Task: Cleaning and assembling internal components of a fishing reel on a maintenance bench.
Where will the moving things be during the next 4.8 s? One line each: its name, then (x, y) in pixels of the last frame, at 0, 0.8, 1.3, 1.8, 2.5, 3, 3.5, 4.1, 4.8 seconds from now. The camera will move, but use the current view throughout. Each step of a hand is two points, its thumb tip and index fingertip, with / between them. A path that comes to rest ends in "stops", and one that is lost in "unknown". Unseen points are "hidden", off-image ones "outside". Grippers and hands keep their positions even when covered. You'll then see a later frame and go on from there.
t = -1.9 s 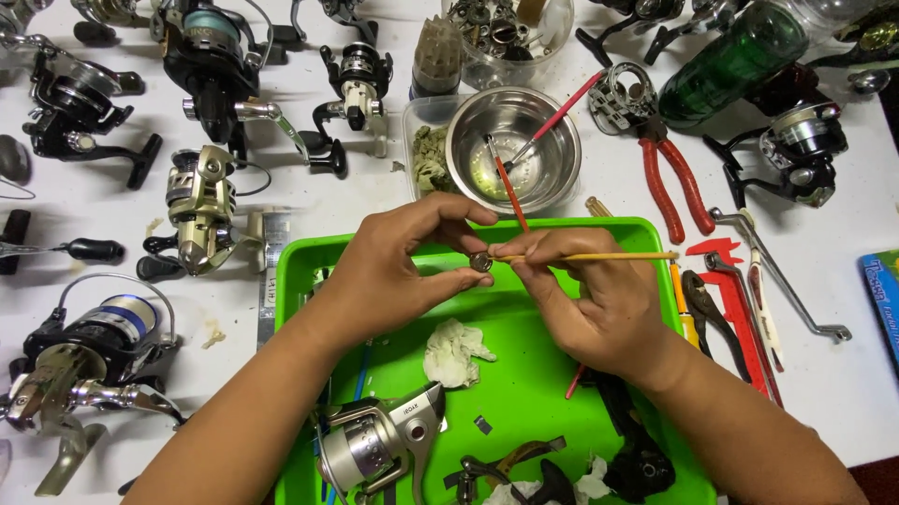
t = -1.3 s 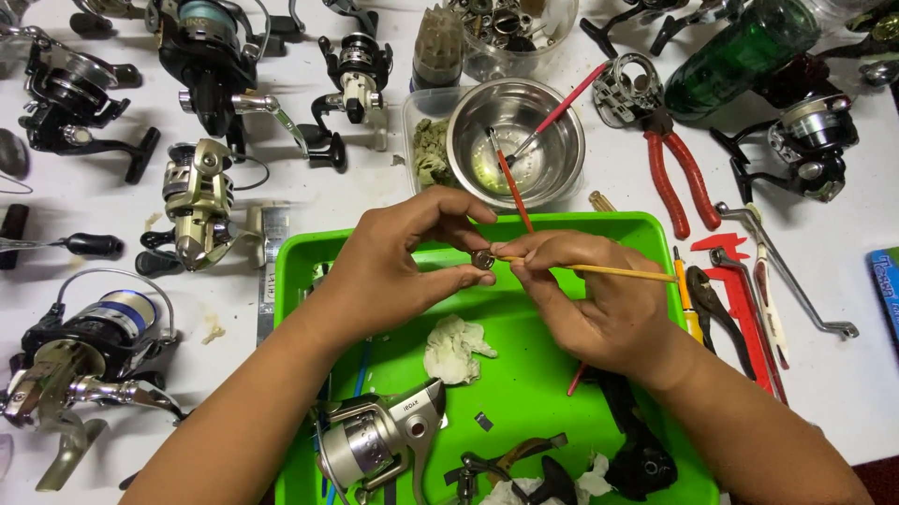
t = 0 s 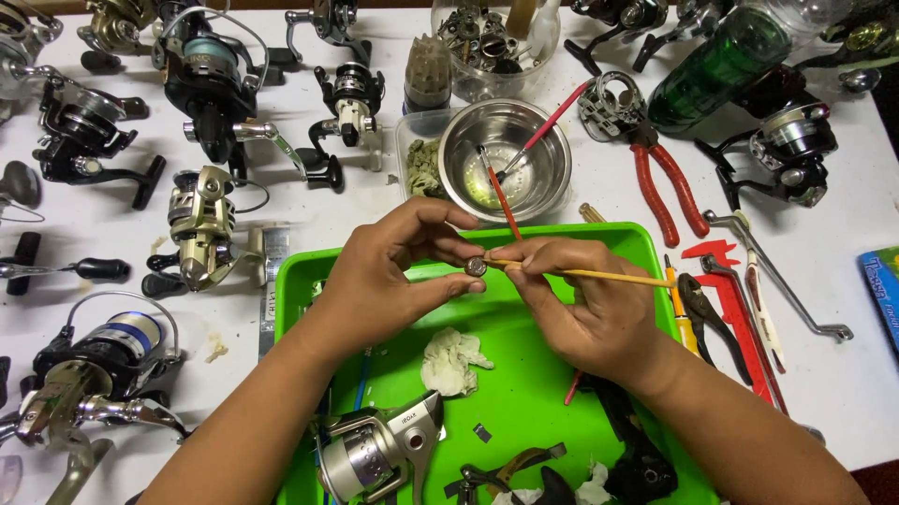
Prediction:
small round metal reel part: (476, 267) (476, 269) (477, 270) (475, 268) (478, 269) (470, 264) (454, 233) (457, 247) (467, 259)
thin yellow wooden stick: (582, 274) (582, 286) (586, 282) (580, 297) (581, 303) (619, 245) (453, 335) (664, 211) (598, 238)
left hand: (476, 287)/(469, 229) (477, 290)/(464, 229) (476, 289)/(473, 228) (476, 286)/(479, 228) (480, 288)/(474, 233) (477, 283)/(480, 215) (456, 248)/(459, 219) (460, 268)/(462, 228) (474, 280)/(471, 245)
right hand: (518, 277)/(532, 269) (509, 280)/(527, 276) (510, 282)/(525, 277) (510, 292)/(522, 290) (511, 290)/(531, 291) (546, 274)/(539, 253) (470, 345)/(446, 320) (587, 284)/(590, 254) (518, 261)/(534, 246)

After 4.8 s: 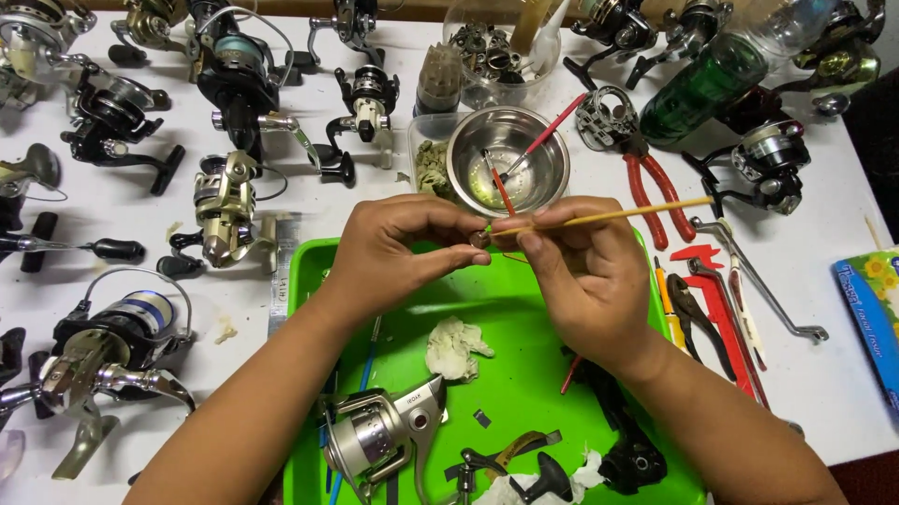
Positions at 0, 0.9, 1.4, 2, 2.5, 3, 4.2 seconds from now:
thin yellow wooden stick: (601, 217) (598, 234) (603, 240) (612, 245) (605, 253) (601, 254) (410, 391)
left hand: (485, 260)/(483, 227) (484, 260)/(484, 230) (487, 263)/(487, 235) (489, 265)/(491, 232) (488, 268)/(472, 244) (488, 267)/(472, 246) (485, 270)/(492, 251)
right hand: (528, 239)/(543, 224) (525, 249)/(538, 238) (530, 253)/(541, 245) (536, 252)/(550, 244) (530, 258)/(539, 251) (529, 261)/(535, 253) (462, 345)/(452, 336)

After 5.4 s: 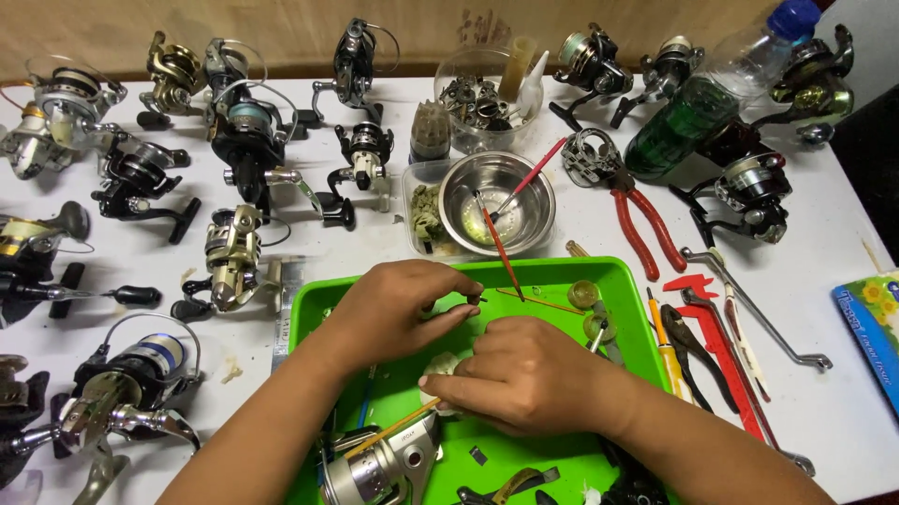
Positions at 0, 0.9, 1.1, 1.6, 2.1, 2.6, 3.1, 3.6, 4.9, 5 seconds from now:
small round metal reel part: (473, 299) (462, 267) (464, 272) (465, 277) (464, 282) (465, 286) stops
thin yellow wooden stick: (395, 428) (578, 297) (582, 270) (569, 285) (552, 300) (547, 301) (543, 306) (541, 313) (537, 326) (538, 322)
left hand: (473, 314)/(475, 299) (463, 284)/(471, 258) (469, 285)/(469, 258) (467, 285)/(475, 258) (466, 291)/(466, 267) (467, 299)/(464, 273) (466, 299)/(462, 277) (468, 300)/(454, 284) stops
right hand: (439, 402)/(428, 381) (505, 296)/(500, 283) (511, 278)/(508, 265) (496, 279)/(494, 274) (485, 286)/(481, 280) (485, 292)/(479, 287) (484, 292)/(475, 287) (482, 299)/(474, 295) (475, 299)/(466, 300) (476, 299)/(467, 300)

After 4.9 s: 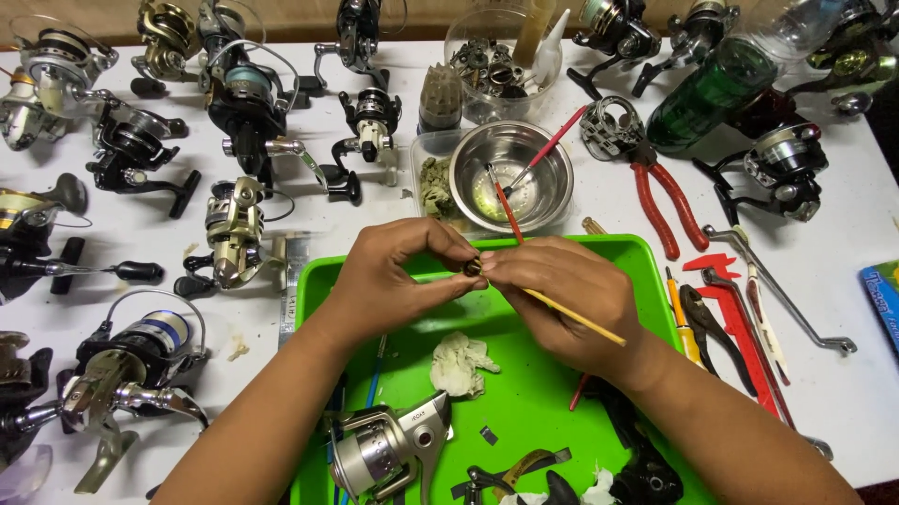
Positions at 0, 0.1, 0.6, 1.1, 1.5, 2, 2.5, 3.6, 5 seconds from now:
small round metal reel part: (472, 267) (473, 269) (476, 268) (477, 271) (466, 240) (430, 296) (444, 326) (445, 339) (442, 344)
thin yellow wooden stick: (556, 307) (557, 303) (564, 298) (544, 319) (779, 199) (556, 367) (495, 387) stops
crumpled stained tissue wad: (461, 365) (461, 365) (461, 365) (461, 365) (461, 365) (461, 365) (462, 371) (441, 353) (443, 357)
left hand: (478, 281)/(465, 261) (479, 282)/(468, 260) (479, 280)/(476, 257) (479, 280)/(484, 257) (468, 256)/(476, 222) (435, 317)/(451, 282) (443, 337)/(453, 308) (436, 341)/(448, 286) (441, 354)/(445, 310)
right hand: (490, 278)/(480, 278) (491, 278)/(482, 279) (493, 275)/(488, 278) (486, 289)/(479, 294) (624, 230)/(623, 202) (578, 395)/(566, 353) (496, 381)/(489, 371) (457, 334)/(452, 319) (451, 352)/(451, 332)

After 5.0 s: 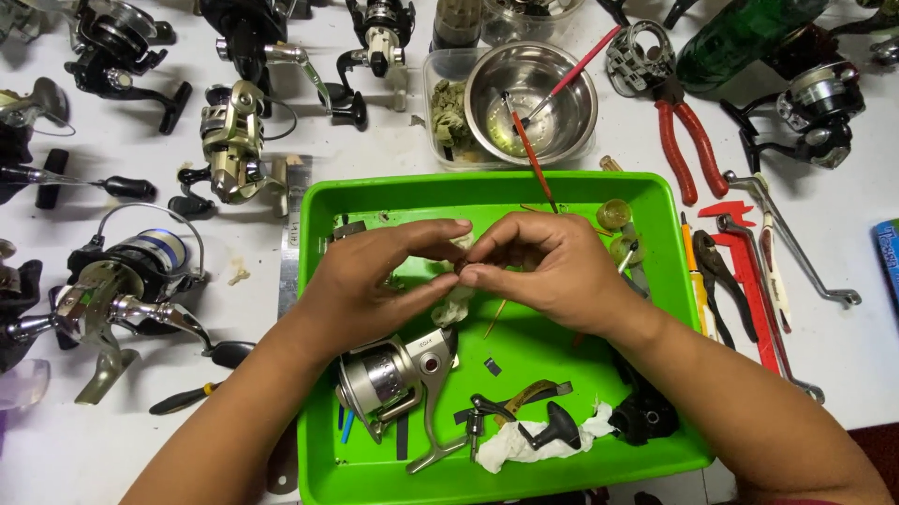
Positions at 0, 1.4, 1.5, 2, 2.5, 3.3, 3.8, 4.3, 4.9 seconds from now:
crumpled stained tissue wad: (455, 285) (506, 312) (529, 305) stops
silver spinning reel without handle: (396, 375) (396, 375) (396, 375) (428, 371) (420, 371) (424, 203) (456, 174) (467, 249) (449, 225)
left hand: (458, 275)/(468, 225) (459, 325)/(479, 257) (453, 367)/(462, 293) (449, 395)/(420, 343) (438, 403)/(417, 343) (369, 130)/(426, 154) (383, 155)/(439, 123) (464, 286)/(454, 208) (450, 246)/(440, 205)
right hand: (467, 276)/(467, 256) (504, 314)/(493, 286) (540, 319)/(532, 293) (519, 463)/(509, 439) (517, 455)/(502, 425) (507, 334)/(541, 177) (518, 252)/(521, 129) (523, 260)/(487, 194) (519, 226)/(507, 191)

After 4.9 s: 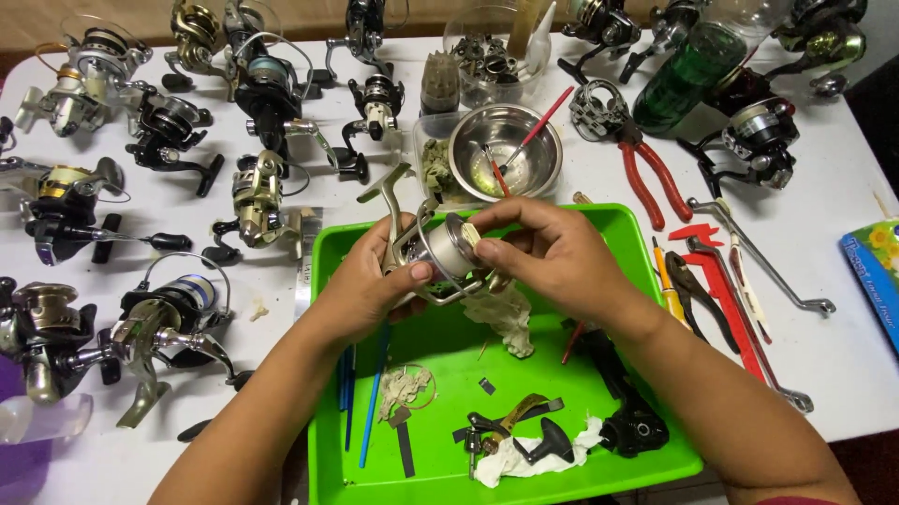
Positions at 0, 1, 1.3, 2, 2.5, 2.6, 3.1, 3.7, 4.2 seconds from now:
silver spinning reel without handle: (433, 252) (446, 307) (442, 312) (448, 308) (445, 310) (444, 310) (435, 310) (420, 301) (446, 315)
left hand: (433, 269)/(428, 239) (429, 321)/(457, 283) (432, 326)/(454, 291) (459, 321)/(450, 289) (460, 328)/(447, 295) (461, 328)/(449, 295) (439, 313)/(456, 294) (390, 293)/(447, 283) (442, 327)/(454, 301)
right hand: (490, 250)/(480, 223) (456, 220)/(452, 188) (442, 213)/(438, 210) (454, 224)/(448, 220) (460, 228)/(452, 224) (465, 227)/(452, 222) (474, 211)/(462, 199) (460, 221)/(451, 213) (462, 227)/(455, 220)

